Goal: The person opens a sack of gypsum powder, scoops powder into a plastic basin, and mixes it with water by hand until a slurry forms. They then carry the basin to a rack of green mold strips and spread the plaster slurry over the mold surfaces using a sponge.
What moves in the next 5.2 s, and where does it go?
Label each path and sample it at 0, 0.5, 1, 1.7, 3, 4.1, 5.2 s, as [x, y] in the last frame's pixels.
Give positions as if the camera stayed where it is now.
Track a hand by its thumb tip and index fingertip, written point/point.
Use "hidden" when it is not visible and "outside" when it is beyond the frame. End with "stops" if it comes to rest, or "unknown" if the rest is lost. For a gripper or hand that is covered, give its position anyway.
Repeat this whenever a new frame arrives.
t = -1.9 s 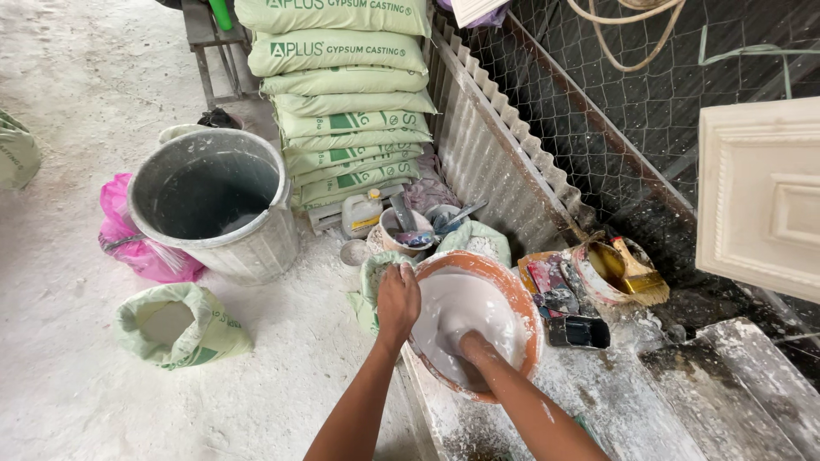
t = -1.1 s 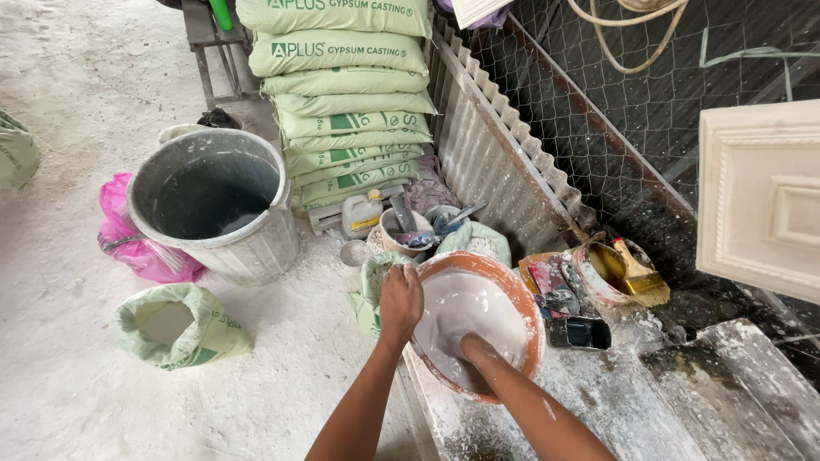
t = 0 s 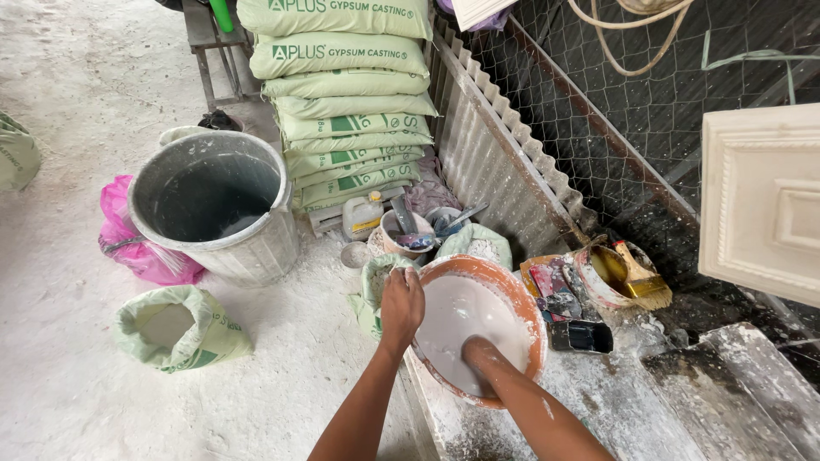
left hand: [411, 272]/[409, 275] [412, 272]/[410, 277] [412, 274]/[411, 278] [420, 278]/[422, 281] [423, 283]/[422, 279] [416, 287]/[419, 285] [417, 288]/[419, 287]

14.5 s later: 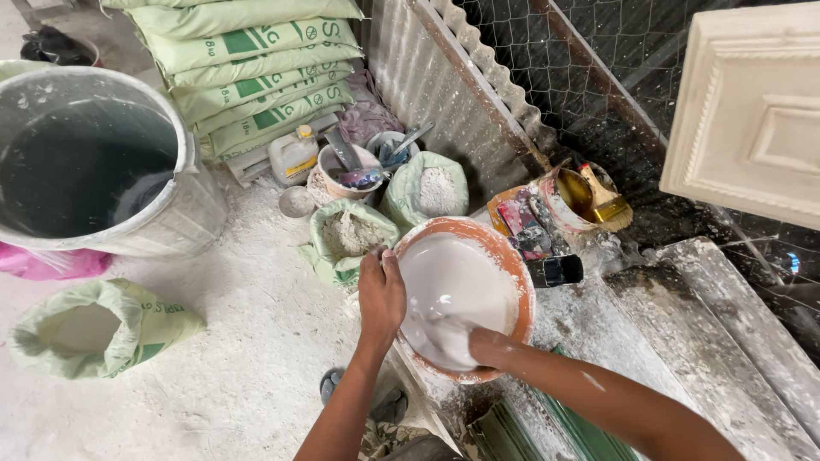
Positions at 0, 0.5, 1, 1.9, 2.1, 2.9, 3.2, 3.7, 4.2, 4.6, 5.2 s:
orange plastic basin: [463, 298] [458, 300] [456, 302] [455, 301] [453, 300] [429, 295] stops
black plastic scoop: [556, 270] [556, 270] [556, 270] [556, 270] [556, 270] [556, 270] [556, 270] [510, 262] [501, 304] [557, 308] [444, 292]
left hand: [385, 253]/[386, 250] [388, 256]/[387, 251] [388, 259]/[386, 252] [390, 258]/[388, 250] [388, 259]/[386, 250] [370, 255]/[366, 241] [465, 281]/[466, 256] [493, 265]/[477, 258] [487, 302]/[479, 294] [536, 311]/[523, 292] [434, 307]/[448, 284]

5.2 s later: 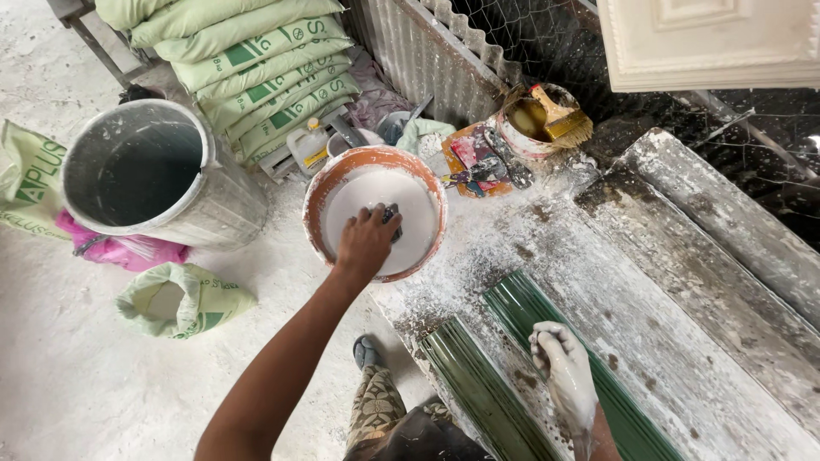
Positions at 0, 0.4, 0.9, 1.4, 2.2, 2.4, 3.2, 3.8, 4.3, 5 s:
black plastic scoop: [391, 222] [387, 230] [392, 210] [485, 272] [485, 289] [494, 295] outside outside outside outside
left hand: [385, 237]/[396, 215] [373, 220]/[371, 217] [364, 209]/[374, 199] [447, 247]/[461, 248] [463, 278]/[473, 267] [471, 283]/[481, 273] outside/[655, 449] outside outside outside
right hand: [542, 334]/[537, 329] [557, 346]/[550, 341] [582, 374]/[577, 367] [613, 460]/[611, 450] outside outside outside outside outside outside

